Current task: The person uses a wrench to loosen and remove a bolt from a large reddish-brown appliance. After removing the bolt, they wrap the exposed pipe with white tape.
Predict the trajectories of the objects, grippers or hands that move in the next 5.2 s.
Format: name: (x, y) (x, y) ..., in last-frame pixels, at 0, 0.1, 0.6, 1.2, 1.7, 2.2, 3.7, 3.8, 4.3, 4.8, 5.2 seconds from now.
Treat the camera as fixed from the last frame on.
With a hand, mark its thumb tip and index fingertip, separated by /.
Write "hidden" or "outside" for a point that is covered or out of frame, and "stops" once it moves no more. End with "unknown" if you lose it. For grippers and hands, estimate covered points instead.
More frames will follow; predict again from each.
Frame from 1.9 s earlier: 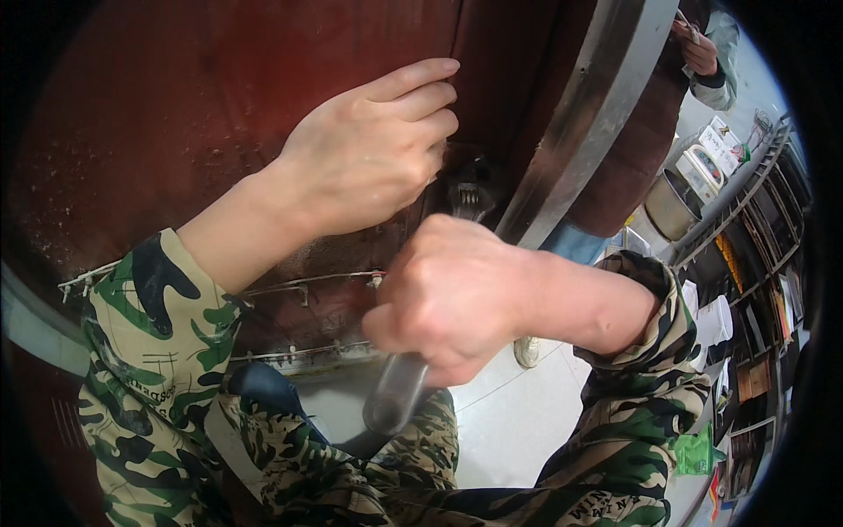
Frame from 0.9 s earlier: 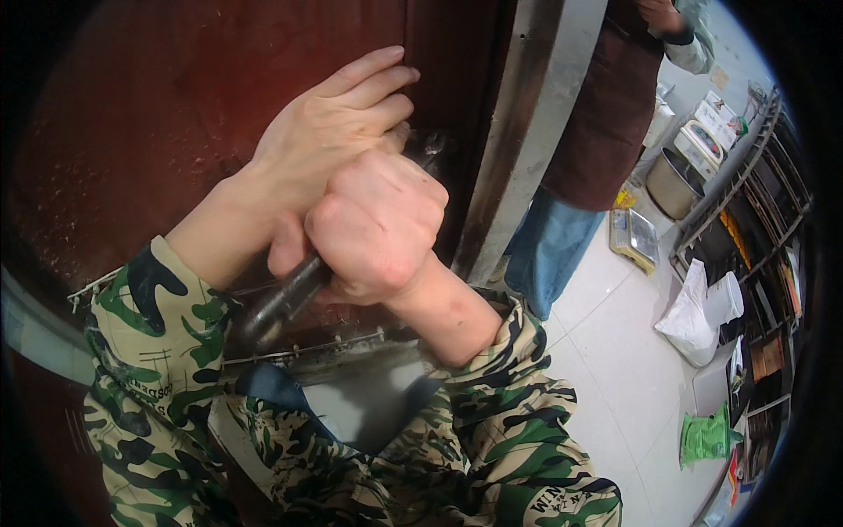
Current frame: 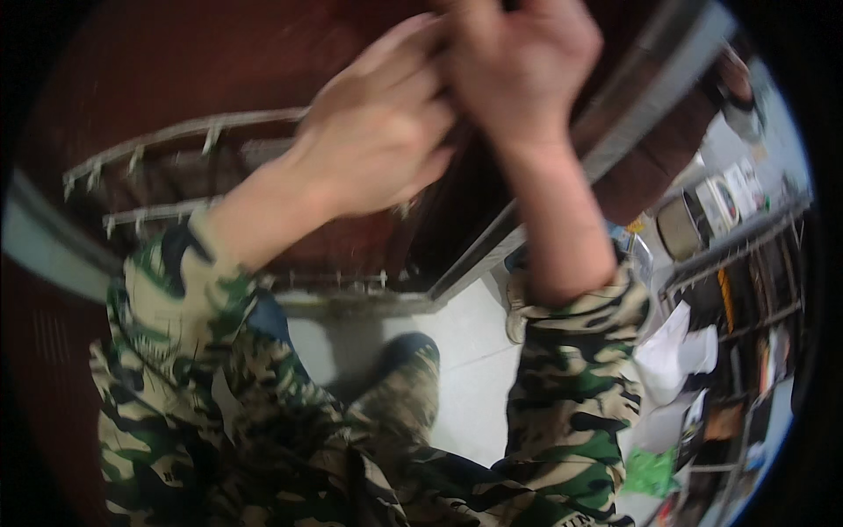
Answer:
adjustable metal wrench: (454, 59) (486, 74) outside outside (478, 330) (497, 339) (465, 190) (470, 182) (447, 184) (456, 195) (455, 187)
left hand: (434, 146)/(451, 95) (447, 128)/(472, 84) (469, 124)/(478, 93) (473, 121)/(479, 93) (481, 125)/(485, 90) (472, 93)/(476, 83) (447, 231)/(440, 190) (431, 236)/(429, 198) (389, 236)/(384, 226) (395, 254)/(386, 249) (397, 250)/(390, 243)
right hand: outside outside outside outside (458, 324)/(464, 329) (565, 404)/(523, 392) (462, 192)/(437, 203) (471, 185)/(444, 195) (473, 167)/(438, 167) (511, 153)/(467, 149) (507, 151)/(461, 149)

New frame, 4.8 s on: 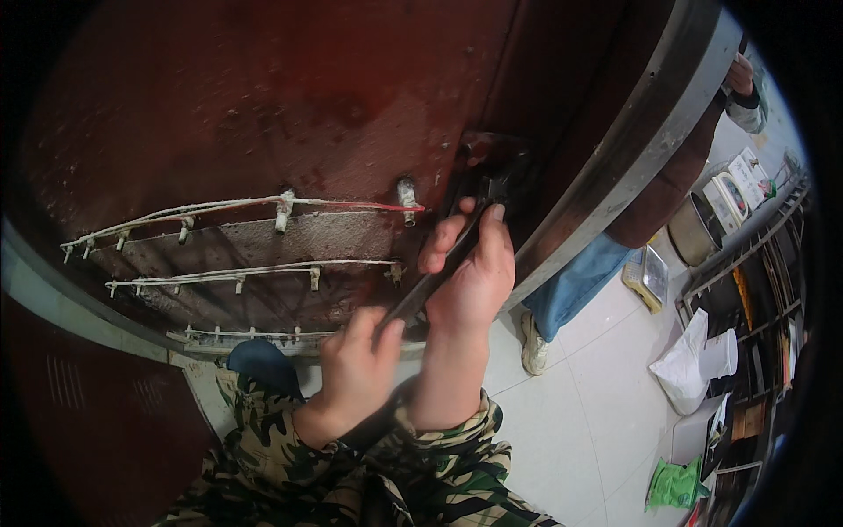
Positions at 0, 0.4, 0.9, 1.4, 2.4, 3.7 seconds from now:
adjustable metal wrench: (450, 257) (449, 248) (445, 243) stops
left hand: (392, 321)/(384, 315) (394, 317)/(387, 310) (374, 310)/(370, 306) (381, 313)/(375, 309) (378, 302)/(375, 303) (379, 312)/(375, 310)
right hand: (506, 206)/(459, 205) (501, 204)/(452, 206) (499, 195)/(464, 199) (499, 200)/(464, 192) (494, 199)/(478, 177) (490, 198)/(468, 183)

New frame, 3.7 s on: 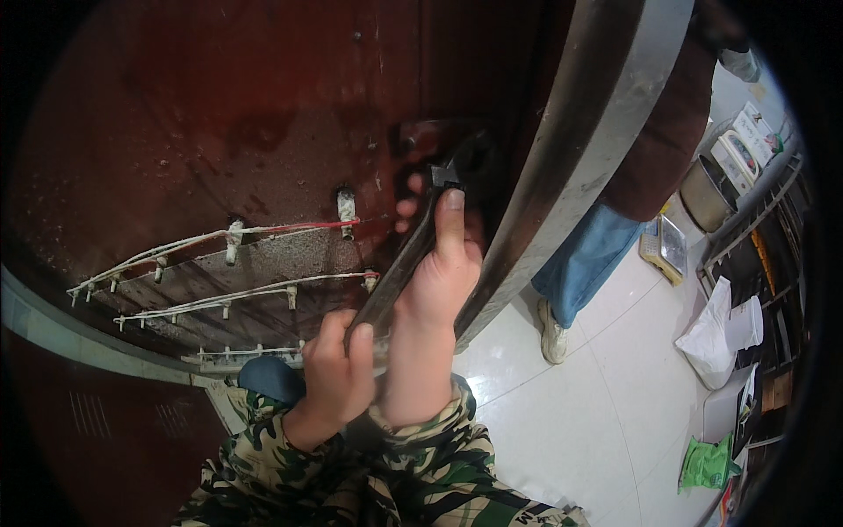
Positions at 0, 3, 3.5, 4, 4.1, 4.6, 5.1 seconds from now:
adjustable metal wrench: (416, 240) outside (396, 310) (410, 253) (408, 253) (414, 253) (405, 252)
right hand: (455, 191)/(432, 178) (404, 327)/(298, 303) (422, 284)/(378, 309) (443, 212)/(398, 239) (445, 213)/(396, 240) (453, 201)/(403, 233) (448, 189)/(401, 220)

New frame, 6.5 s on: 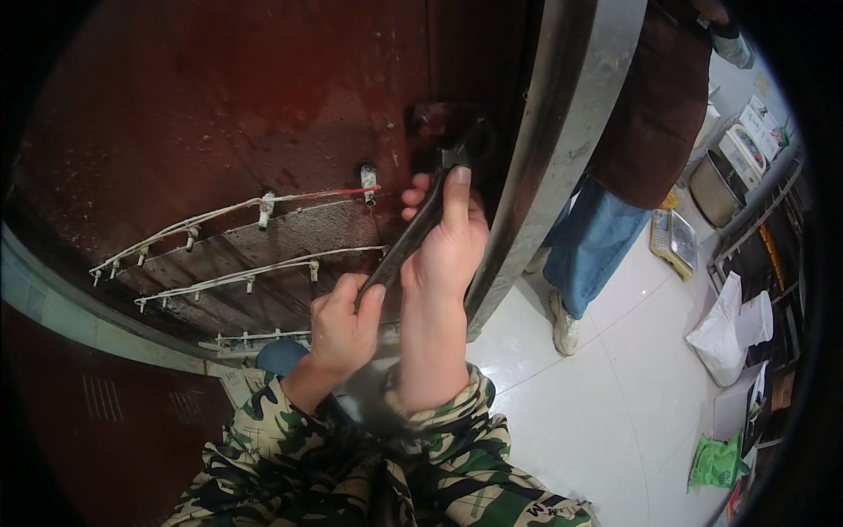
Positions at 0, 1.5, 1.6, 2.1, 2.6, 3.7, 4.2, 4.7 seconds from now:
adjustable metal wrench: (421, 219) (418, 211) (421, 193) (422, 220) (422, 218) (394, 224) (383, 69) (451, 43)
left hand: (376, 286)/(370, 285) (382, 274)/(376, 278) (383, 265)/(380, 268) (380, 286)/(374, 285) (383, 280)/(375, 283) (357, 276)/(341, 279) outside outside
right hand: (462, 169)/(432, 176) (464, 151)/(432, 159) (469, 127)/(436, 138) (461, 168)/(432, 175) (463, 158)/(437, 166) (453, 152)/(411, 178) (406, 166)/(380, 218) (366, 192)/(321, 222)

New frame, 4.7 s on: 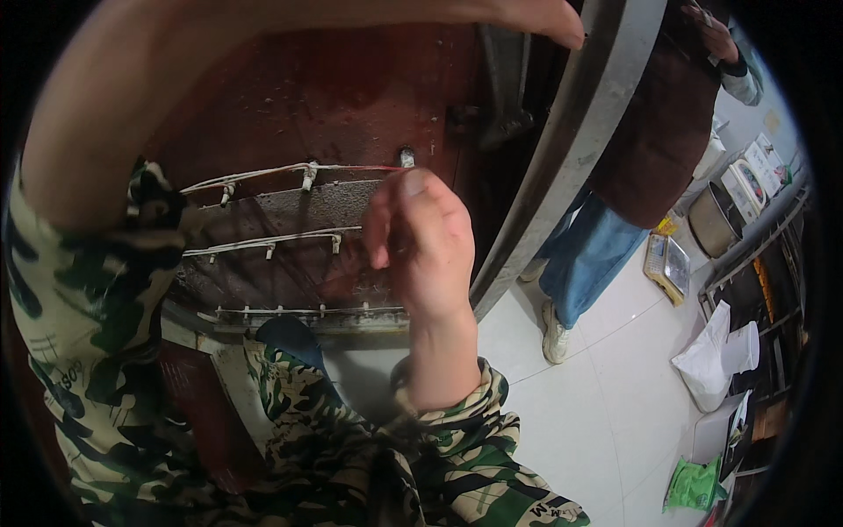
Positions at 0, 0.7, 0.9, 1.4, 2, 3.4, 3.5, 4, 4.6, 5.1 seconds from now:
adjustable metal wrench: (506, 63) (450, 222) (451, 222) (457, 219) (451, 218) (541, 70) (507, 53) (435, 233) (442, 226) (455, 236)
left hand: outside (410, 293)/(400, 280) (414, 291)/(406, 280) (421, 290)/(413, 277) (413, 276)/(407, 271) outside outside (394, 295)/(390, 267) (400, 296)/(395, 270) (421, 308)/(414, 281)
right hand: (412, 169)/(365, 191) (472, 188)/(445, 204) (473, 187)/(448, 206) (481, 181)/(454, 203) (481, 172)/(454, 196) (537, 112)/(457, 61) (521, 101)/(433, 53) (466, 194)/(435, 209) (465, 192)/(438, 209) (482, 179)/(458, 183)

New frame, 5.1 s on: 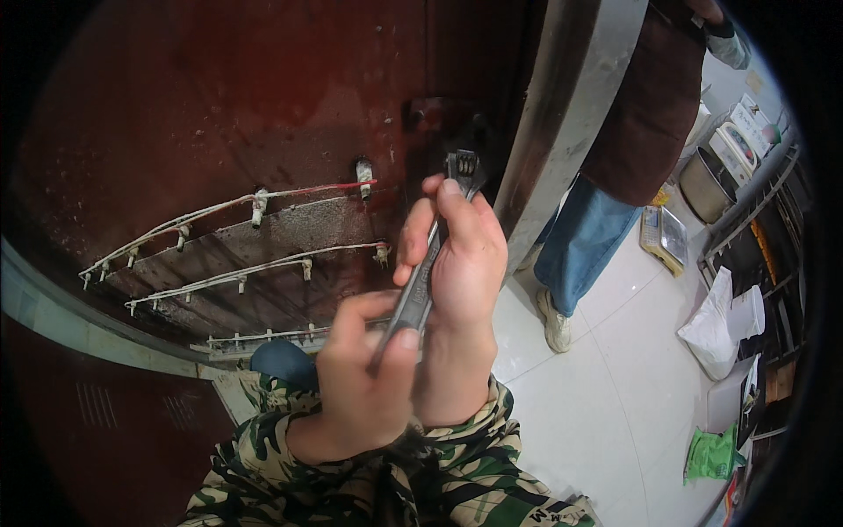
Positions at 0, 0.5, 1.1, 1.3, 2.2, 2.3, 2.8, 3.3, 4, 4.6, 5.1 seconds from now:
adjustable metal wrench: (431, 250) (430, 227) (411, 223) (385, 215) (499, 90) (478, 88) (463, 94) (399, 183) (417, 257) (433, 230) (432, 233)
left hand: (401, 335)/(392, 304) (417, 305)/(410, 280) (387, 281)/(380, 277) (340, 270)/(330, 249) outside outside outside (285, 87)/(215, 39) (395, 333)/(383, 320) (416, 301)/(405, 293) (408, 308)/(401, 297)
right hand: (455, 180)/(428, 188) (456, 172)/(425, 202) (453, 164)/(416, 195) (448, 145)/(396, 173) (309, 315)/(327, 333) (324, 320)/(342, 338) (305, 299)/(312, 320) (318, 327)/(306, 285) (442, 219)/(405, 237) (458, 177)/(429, 196) (458, 185)/(429, 200)

